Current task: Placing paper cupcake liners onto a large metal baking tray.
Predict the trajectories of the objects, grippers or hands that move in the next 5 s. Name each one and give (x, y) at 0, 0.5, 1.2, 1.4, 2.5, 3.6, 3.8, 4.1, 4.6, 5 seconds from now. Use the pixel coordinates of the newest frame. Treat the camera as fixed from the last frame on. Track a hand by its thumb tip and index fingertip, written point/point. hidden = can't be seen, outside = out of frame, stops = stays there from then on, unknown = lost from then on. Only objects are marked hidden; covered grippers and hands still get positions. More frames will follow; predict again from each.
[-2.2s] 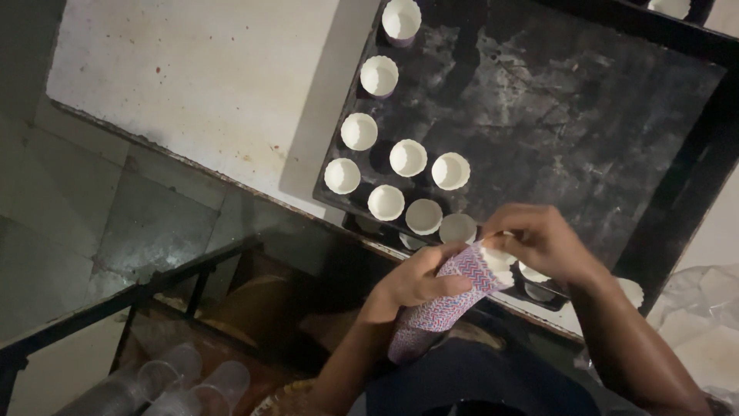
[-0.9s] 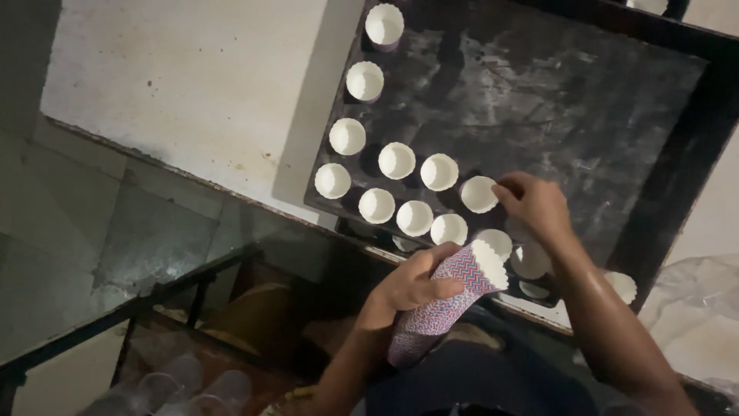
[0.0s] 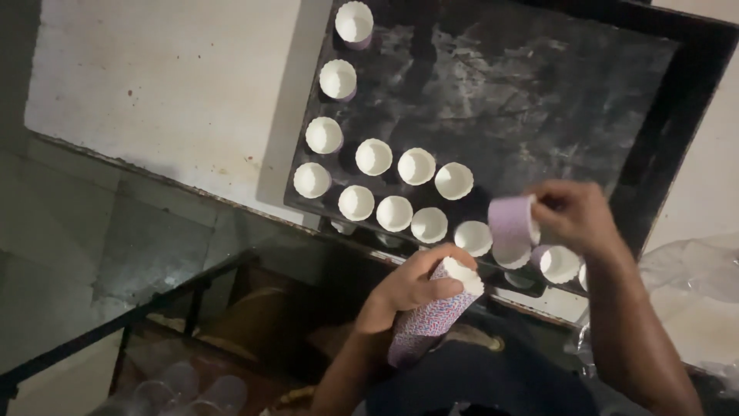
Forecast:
stack of purple patterned cupcake liners: (436, 309) (439, 309) (450, 311) (450, 313) (445, 312) (449, 318) (450, 319) stops
purple and white cupcake liner: (513, 220) (493, 198) (482, 206) stops
purple and white cupcake liner: hidden hidden (488, 284) (492, 287) (548, 207) (518, 218) stops
purple and white cupcake liner: hidden hidden hidden hidden hidden (552, 256) (562, 230) (552, 232) stops
purple and white cupcake liner: hidden hidden hidden hidden hidden hidden hidden hidden (496, 300) (602, 243)
left hand: (457, 288)/(472, 269) (454, 307)/(467, 262) (468, 309)/(472, 261) (467, 314)/(475, 261) (462, 307)/(467, 259) (472, 315)/(475, 274) (474, 315)/(477, 276) (478, 317)/(482, 274) (483, 318)/(492, 262) (483, 320)/(487, 288)
right hand: (521, 215)/(516, 200) (505, 192)/(516, 179) (482, 272)/(482, 263) (487, 271)/(488, 262) (562, 198)/(557, 193) (567, 246)/(567, 237) (574, 227)/(581, 221) (561, 225)/(577, 220) (488, 291)/(490, 280) (629, 238)/(632, 229)

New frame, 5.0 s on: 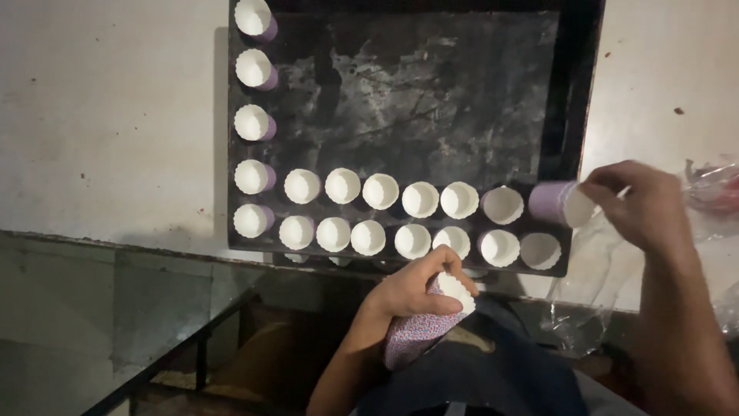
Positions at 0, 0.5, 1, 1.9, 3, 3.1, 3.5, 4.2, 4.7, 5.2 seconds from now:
stack of purple patterned cupcake liners: (430, 318) (429, 317) (428, 318) (421, 323) (354, 329) (347, 322) (330, 294) (332, 287) (321, 284) (326, 284)
purple and white cupcake liner: (561, 203) (555, 204) (557, 208) hidden (566, 227) stops
purple and white cupcake liner: hidden hidden hidden (517, 235) (354, 143) (327, 135) (269, 149) stops
left hand: (456, 308)/(458, 275) (455, 308)/(460, 276) (456, 309)/(458, 275) (445, 310)/(450, 277) (343, 332)/(374, 283) (336, 327)/(365, 273) (324, 293)/(352, 246) (331, 281)/(360, 243) (325, 285)/(351, 241) (326, 293)/(353, 244)
right hand: (589, 192)/(590, 182) (577, 191)/(583, 181) (585, 197)/(592, 185) (541, 214)/(547, 211) (398, 118)/(406, 111) (369, 112)/(378, 102) (373, 202)/(376, 190) (367, 248)/(364, 235) (365, 248)/(359, 241) (374, 250)/(366, 244)

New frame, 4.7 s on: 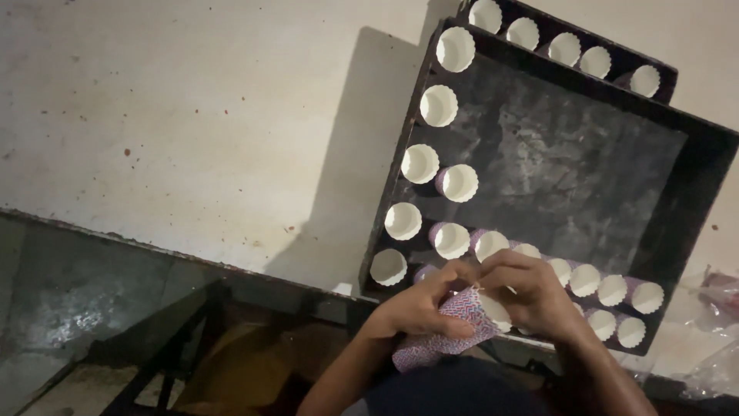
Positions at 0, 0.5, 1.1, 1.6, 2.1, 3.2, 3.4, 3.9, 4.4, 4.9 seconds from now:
stack of purple patterned cupcake liners: (448, 329) (457, 330) (394, 327) (447, 332) (442, 332) (454, 327) stops
purple and white cupcake liner: (451, 240) (451, 240) (442, 223) (431, 240) stops
purple and white cupcake liner: hidden hidden hidden (484, 321) (499, 290) (491, 206) stops
purple and white cupcake liner: hidden hidden hidden hidden hidden (484, 298) (476, 298) (470, 291) (486, 162) (466, 140)
left hand: (466, 334)/(480, 286) (467, 343)/(486, 290) (373, 344)/(397, 281) (453, 347)/(468, 292) (448, 340)/(461, 290) (457, 341)/(471, 290) (455, 341)/(470, 288) (459, 339)/(469, 289) (459, 350)/(470, 296) (462, 342)/(462, 294)
right hand: (485, 294)/(484, 287) (503, 299)/(499, 292) (455, 247)/(456, 203) (476, 307)/(473, 289) (516, 283)/(505, 272) (494, 292)/(493, 282) (479, 298)/(476, 285) (479, 293)/(477, 278) (513, 151)/(523, 144) (488, 295)/(482, 266)

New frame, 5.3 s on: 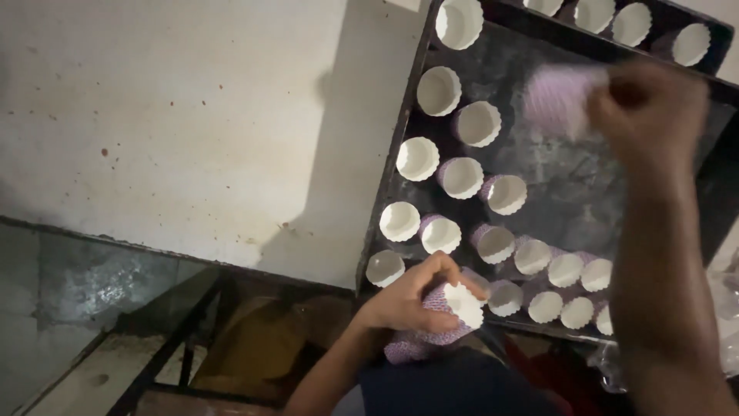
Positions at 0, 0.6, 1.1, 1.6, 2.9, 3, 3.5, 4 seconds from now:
stack of purple patterned cupcake liners: (441, 318) (458, 319) (458, 325) (457, 324) (457, 325) (458, 325) (454, 321) (449, 332)
purple and white cupcake liner: (563, 102) (500, 52) stops
purple and white cupcake liner: hidden hidden (495, 328) (486, 333) (524, 137) (530, 137) stops
purple and white cupcake liner: hidden hidden hidden hidden hidden hidden (570, 219) (560, 63)
left hand: (454, 322)/(453, 284) (464, 343)/(471, 273) (464, 340)/(472, 279) (464, 342)/(471, 288) (464, 351)/(466, 288) (463, 349)/(469, 290) (462, 336)/(468, 289) (454, 356)/(474, 293)
right hand: (598, 91)/(595, 87) (498, 276)/(492, 252) (480, 297)/(478, 292) (480, 307)/(474, 283) (535, 137)/(552, 121) (560, 159)/(568, 144) (571, 193)/(574, 188) (643, 96)/(641, 99)

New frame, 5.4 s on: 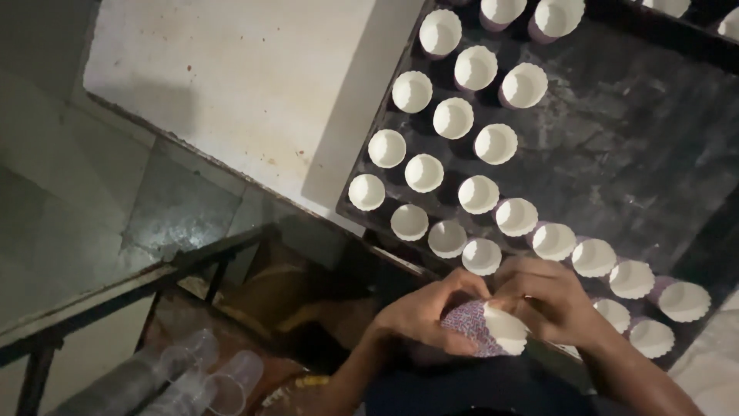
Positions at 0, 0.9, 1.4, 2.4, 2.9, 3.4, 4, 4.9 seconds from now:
stack of purple patterned cupcake liners: (479, 328) (483, 333) (470, 328) (468, 321) (467, 316) (480, 319) stops
purple and white cupcake liner: (506, 328) (501, 339) (583, 181) (531, 180) stops
purple and white cupcake liner: hidden hidden hidden (532, 263) (560, 125) stops
left hand: (468, 352)/(486, 294) (480, 355)/(495, 280) (474, 345)/(491, 308) (473, 332)/(477, 295) (467, 344)/(474, 284) (482, 343)/(485, 292) (478, 337)/(480, 279) (480, 347)/(482, 289)
right hand: (507, 303)/(497, 301) (502, 304)/(501, 297) (577, 163)/(582, 157) (563, 253)/(558, 236) (604, 130)/(621, 132) (496, 303)/(494, 293) (497, 291)/(498, 280) (502, 293)/(501, 279)

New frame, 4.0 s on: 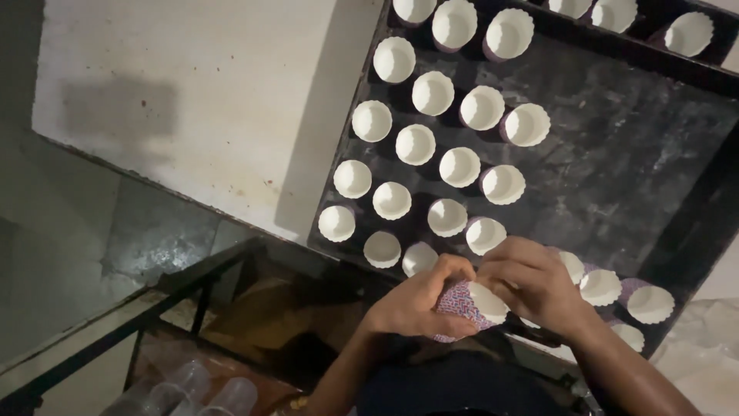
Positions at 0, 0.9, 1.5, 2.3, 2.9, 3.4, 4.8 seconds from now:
stack of purple patterned cupcake liners: (468, 309) (470, 311) (461, 310) (482, 320) (478, 327) (468, 319) (474, 317)
purple and white cupcake liner: (488, 302) (491, 310) (592, 170) (548, 43) stops
purple and white cupcake liner: hidden hidden hidden (499, 317) (496, 325) (547, 211) (537, 201)
left hand: (469, 333)/(470, 272) (471, 344)/(472, 283) (465, 340)/(463, 284) (487, 353)/(483, 289) (481, 356)/(477, 296) (472, 346)/(465, 290) (481, 346)/(475, 293)
right hand: (486, 283)/(486, 273) (491, 286)/(488, 272) (627, 149)/(637, 152) (499, 312)/(493, 291) (493, 306)/(492, 297) (574, 205)/(579, 197) (584, 212)/(579, 201)

